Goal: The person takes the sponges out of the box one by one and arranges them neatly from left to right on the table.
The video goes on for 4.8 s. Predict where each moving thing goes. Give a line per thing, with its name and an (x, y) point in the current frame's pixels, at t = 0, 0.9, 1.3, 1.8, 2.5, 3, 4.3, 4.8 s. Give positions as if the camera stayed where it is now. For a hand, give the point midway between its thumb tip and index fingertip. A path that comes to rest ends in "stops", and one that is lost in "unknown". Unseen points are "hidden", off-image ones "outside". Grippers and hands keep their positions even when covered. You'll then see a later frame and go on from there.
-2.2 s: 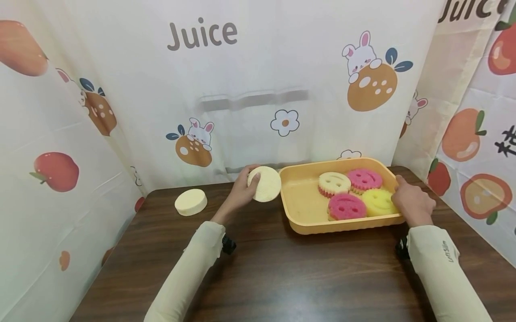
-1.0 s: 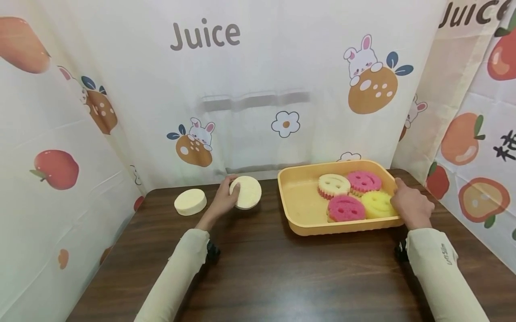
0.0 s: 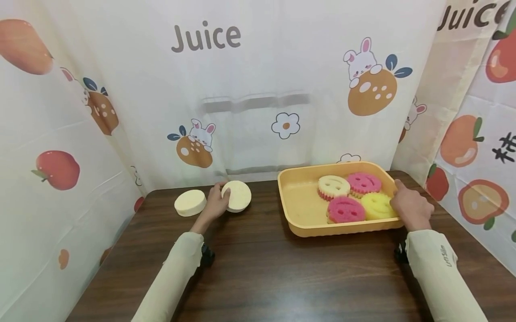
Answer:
left hand: (227, 186) (222, 190) (219, 191) (217, 192) (219, 192) (221, 191) (226, 186) (234, 183)

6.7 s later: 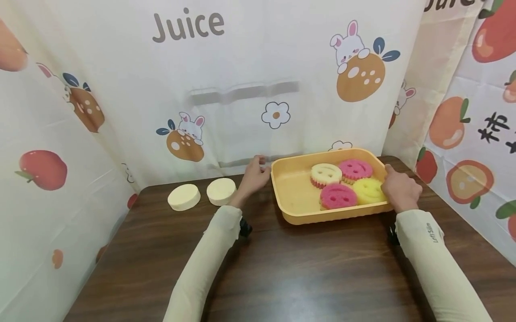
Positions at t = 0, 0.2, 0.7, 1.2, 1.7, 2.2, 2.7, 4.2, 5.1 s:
left hand: (268, 161) (272, 160) (281, 157) (287, 155) (296, 149) (303, 147) (308, 146) (321, 156) (323, 162)

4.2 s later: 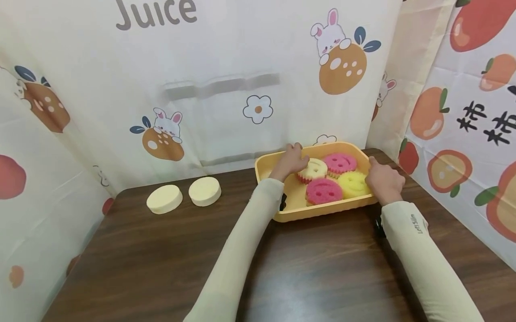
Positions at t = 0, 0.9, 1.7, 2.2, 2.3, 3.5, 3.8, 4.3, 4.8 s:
left hand: (305, 152) (308, 158) (308, 161) (307, 163) (308, 164) (306, 160) stops

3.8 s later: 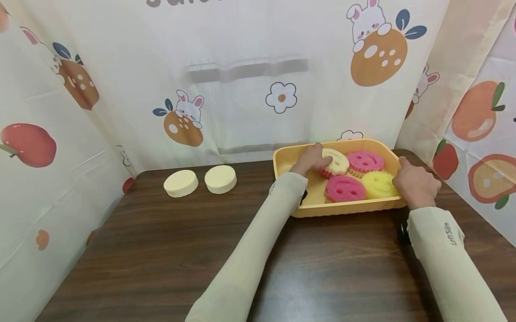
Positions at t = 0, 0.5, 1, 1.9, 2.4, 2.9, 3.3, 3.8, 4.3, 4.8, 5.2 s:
cream and pink smiley sponge: (334, 162) (333, 162) (333, 163) (332, 161) (333, 157) (334, 157) (335, 155) (330, 154) (329, 149) (328, 143) (323, 138)
left hand: (327, 153) (326, 153) (325, 153) (325, 151) (324, 148) (326, 148) (326, 147) (320, 146) (320, 140) (319, 132) (313, 129)

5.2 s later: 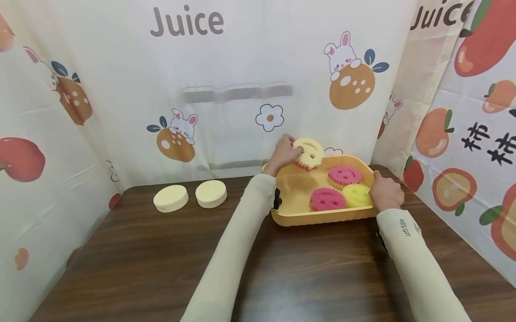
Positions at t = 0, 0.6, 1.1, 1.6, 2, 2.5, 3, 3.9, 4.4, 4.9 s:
cream and pink smiley sponge: (307, 153) (299, 152) (293, 154) (282, 154) (274, 158) (264, 161) (256, 165) (247, 177) (249, 183) (248, 186)
left hand: (298, 145) (288, 144) (280, 145) (271, 143) (265, 146) (258, 149) (251, 151) (244, 165) (246, 171) (245, 173)

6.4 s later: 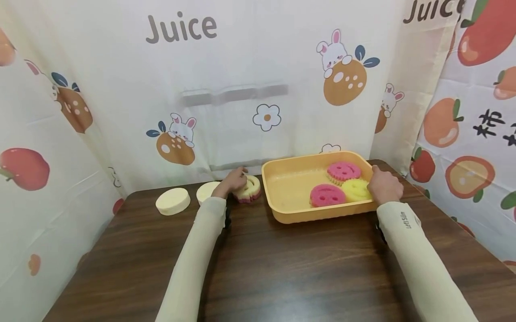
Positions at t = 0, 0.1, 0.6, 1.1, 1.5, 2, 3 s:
left hand: (246, 174) (246, 173) (248, 167) (251, 167) (255, 165) (263, 161) (282, 164)

